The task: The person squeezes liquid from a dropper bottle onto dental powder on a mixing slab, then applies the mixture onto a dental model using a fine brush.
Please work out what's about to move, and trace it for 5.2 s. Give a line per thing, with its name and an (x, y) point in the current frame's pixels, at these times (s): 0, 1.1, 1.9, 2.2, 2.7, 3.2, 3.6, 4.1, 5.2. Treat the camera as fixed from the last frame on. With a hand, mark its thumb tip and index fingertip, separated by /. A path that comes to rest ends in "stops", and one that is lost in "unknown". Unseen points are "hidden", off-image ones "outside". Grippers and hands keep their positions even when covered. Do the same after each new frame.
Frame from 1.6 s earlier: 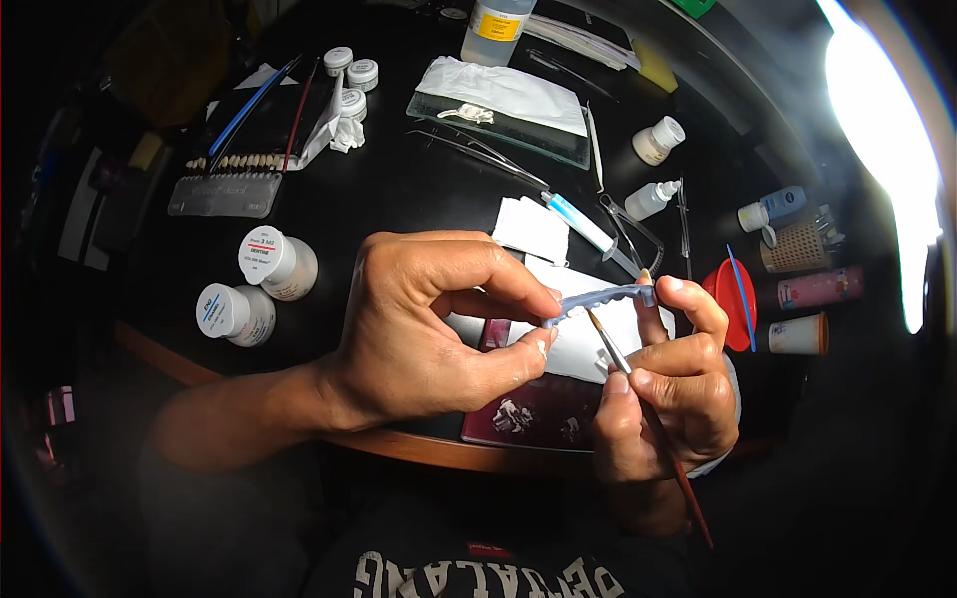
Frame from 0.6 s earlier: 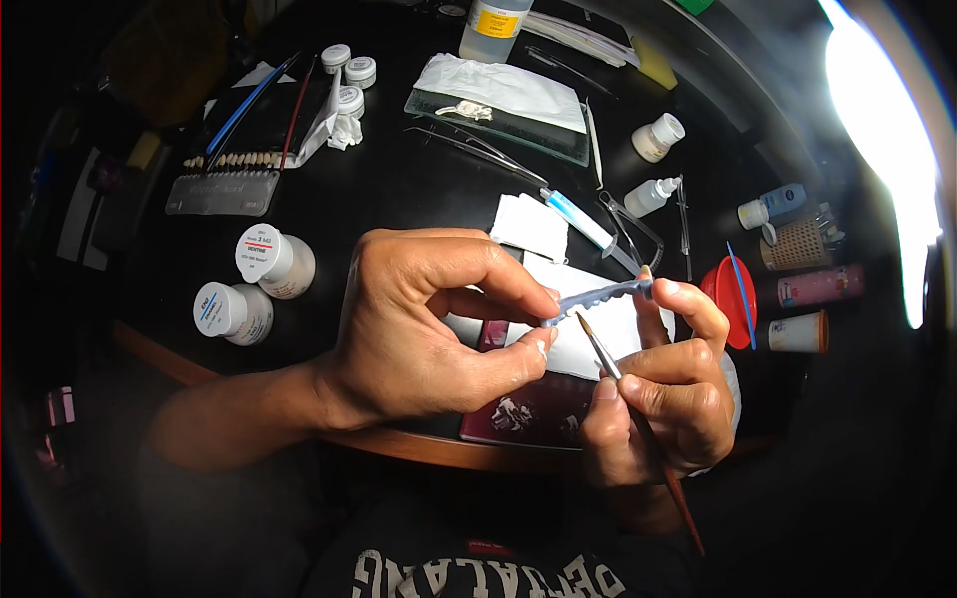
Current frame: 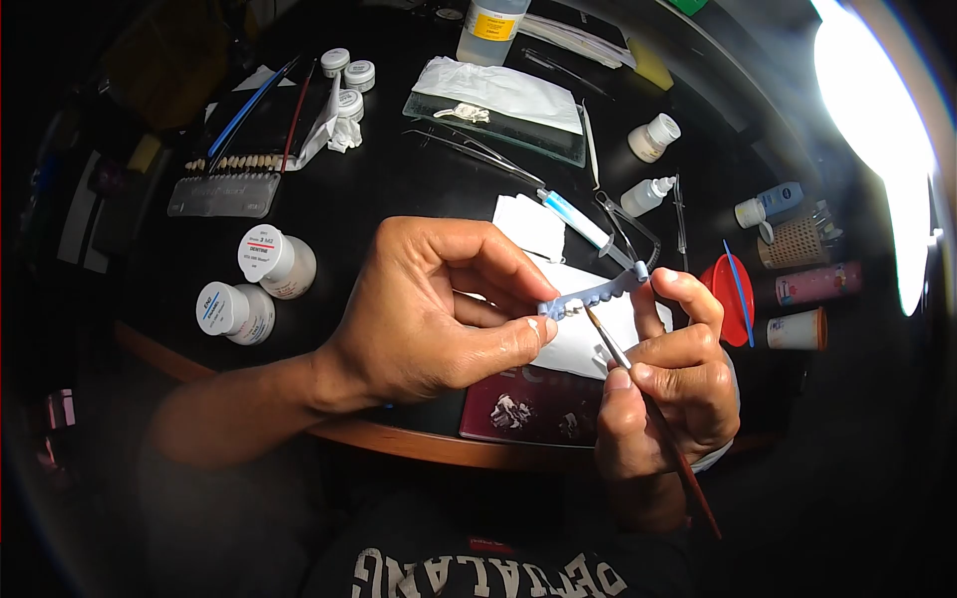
fine brush with red-brown handle: (653, 414) (656, 416) (648, 410) (642, 409) (637, 411) (638, 416) (632, 417) (654, 406) (630, 411)
right hand: (612, 368)/(640, 371) (616, 373)/(645, 377) (604, 366)/(630, 370) (601, 366)/(622, 367) (598, 370)/(619, 372) (596, 371)/(617, 378) (594, 374)/(614, 380) (611, 361)/(634, 362) (590, 367)/(611, 373)

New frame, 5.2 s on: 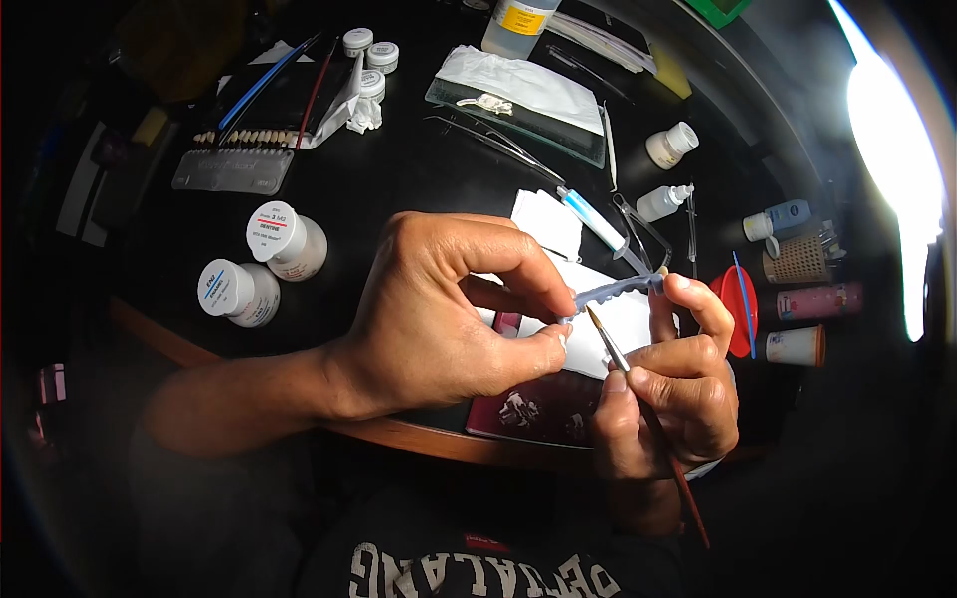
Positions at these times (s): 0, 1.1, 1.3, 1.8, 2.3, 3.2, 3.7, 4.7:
blue dental arch model: hidden (619, 303) (618, 303) (616, 302) (609, 316) (603, 315) (606, 315) (583, 320)
fine brush with red-brown handle: (649, 416) (684, 417) (683, 417) (684, 419) (699, 415) (681, 437) (681, 435) (674, 419)
right hand: (610, 369)/(634, 377) (643, 374)/(669, 375) (642, 375)/(668, 375) (644, 378)/(669, 375) (657, 378)/(682, 375) (631, 394)/(657, 395) (631, 391)/(659, 397) (627, 379)/(652, 381)

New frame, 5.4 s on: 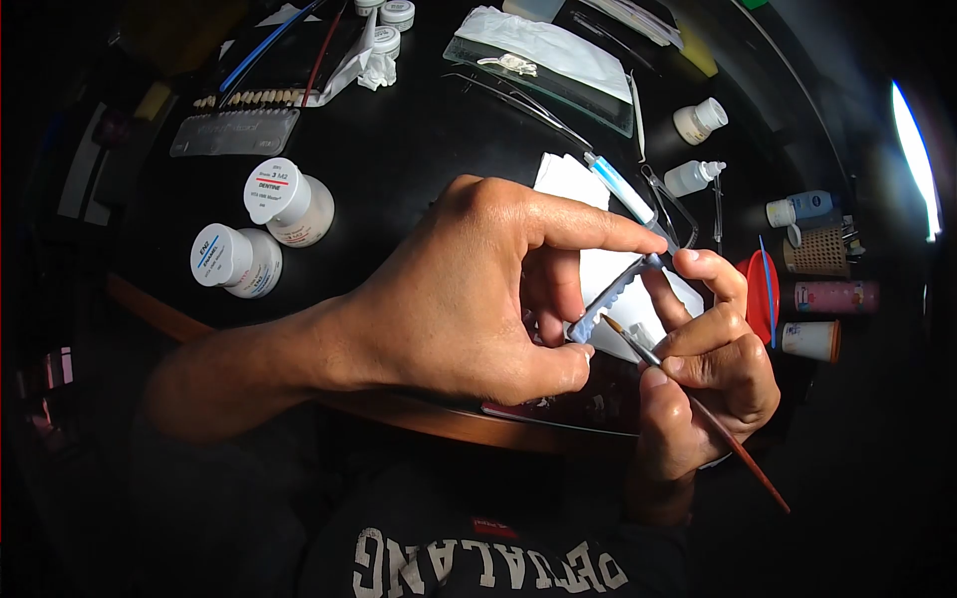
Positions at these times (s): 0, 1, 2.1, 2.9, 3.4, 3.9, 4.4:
fine brush with red-brown handle: (697, 407) (710, 413) (733, 397) (793, 425) (703, 465) (675, 477) (664, 479)
left hand: (574, 349)/(645, 246) (570, 336)/(652, 252) (586, 373)/(636, 247) (598, 337)/(643, 223) (596, 337)/(633, 220) (587, 328)/(636, 226) (586, 330)/(636, 233)
right hand: (649, 367)/(675, 368) (661, 372)/(689, 371) (693, 369)/(702, 365) (774, 394)/(790, 397) (678, 432)/(690, 434) (649, 444)/(660, 448) (637, 445)/(650, 452)

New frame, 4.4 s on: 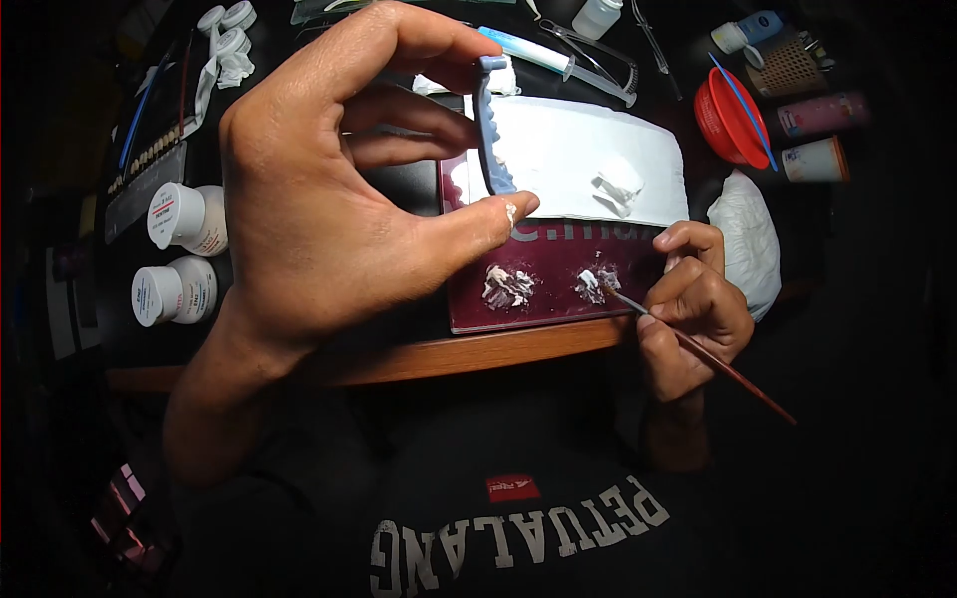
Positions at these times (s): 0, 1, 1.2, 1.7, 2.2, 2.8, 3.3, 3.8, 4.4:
blue dental arch model: (487, 127) (527, 168) (528, 171) (531, 175) stops
fine brush with red-brown handle: (700, 351) (720, 290) (705, 281) (691, 288) (685, 297) (684, 300) stops
left hand: (504, 190)/(491, 48) (521, 263)/(548, 92) (518, 265)/(550, 94) (519, 266)/(556, 103) stops
right hand: (653, 318)/(671, 322) (653, 257)/(677, 221) (637, 253)/(653, 230) (621, 252)/(645, 242) (606, 260)/(637, 256) (600, 281)/(634, 260) (603, 312)/(632, 267) (600, 314)/(634, 270) (598, 284)/(632, 267)

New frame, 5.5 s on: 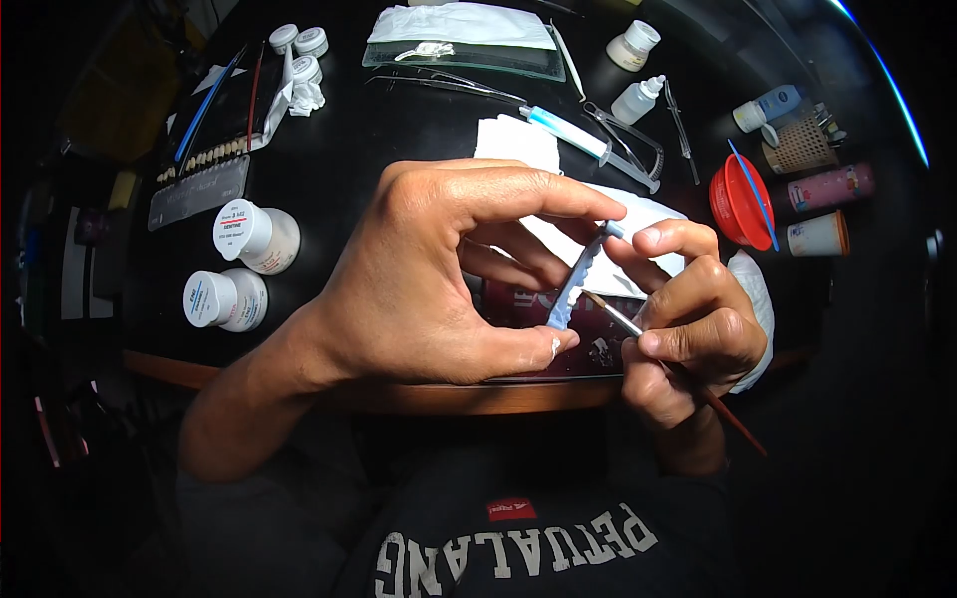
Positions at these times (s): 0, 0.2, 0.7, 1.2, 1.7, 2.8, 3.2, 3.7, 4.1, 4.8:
right hand: (618, 348)/(643, 341) (618, 343)/(644, 340) (614, 350)/(639, 342) (615, 364)/(639, 348) (616, 350)/(643, 344) (618, 352)/(641, 345) (615, 357)/(640, 351) (617, 360)/(641, 354) (622, 362)/(647, 352) (638, 350)/(658, 341)

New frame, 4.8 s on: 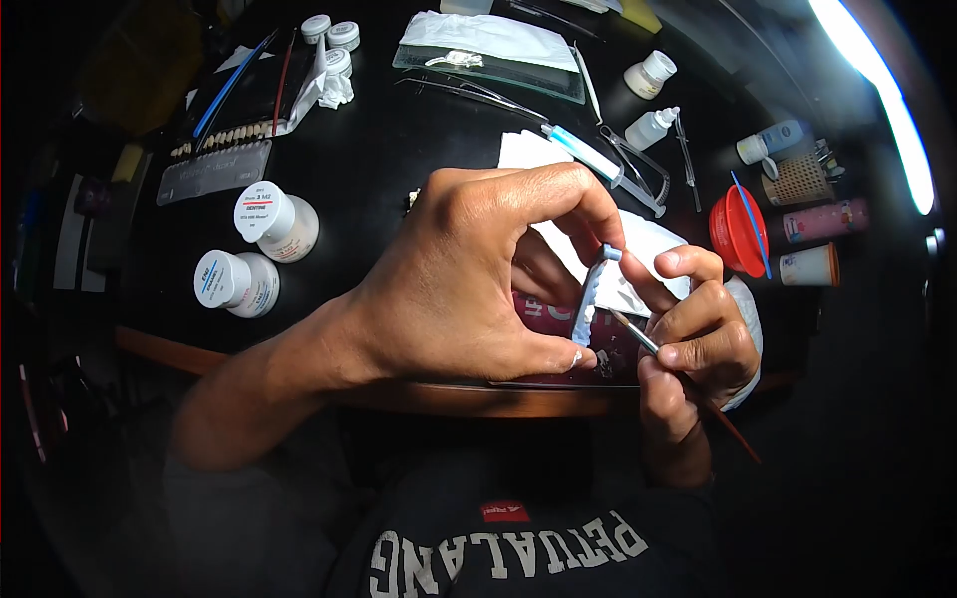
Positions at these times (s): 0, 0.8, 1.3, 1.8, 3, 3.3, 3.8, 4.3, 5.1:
blue dental arch model: (591, 295) (581, 262) (579, 246) (582, 255) (584, 266) (584, 275) (585, 272) (585, 274) (596, 281)
fine brush with red-brown handle: (685, 381) (710, 375) (665, 427) (666, 426) (665, 425) (679, 416) (672, 425) (668, 425) (679, 382)
left hand: (587, 352)/(610, 241) (565, 322)/(599, 214) (566, 300)/(607, 195) (564, 310)/(615, 212) (569, 319)/(610, 222) (568, 319)/(614, 224) (568, 323)/(612, 226) (570, 326)/(616, 231) (569, 333)/(627, 231)
right hand: (646, 359)/(665, 351) (677, 356)/(701, 351) (635, 393)/(647, 397) (634, 393)/(647, 397) (633, 392)/(646, 396) (648, 391)/(662, 392) (637, 393)/(650, 395) (636, 393)/(647, 395) (645, 364)/(662, 344)

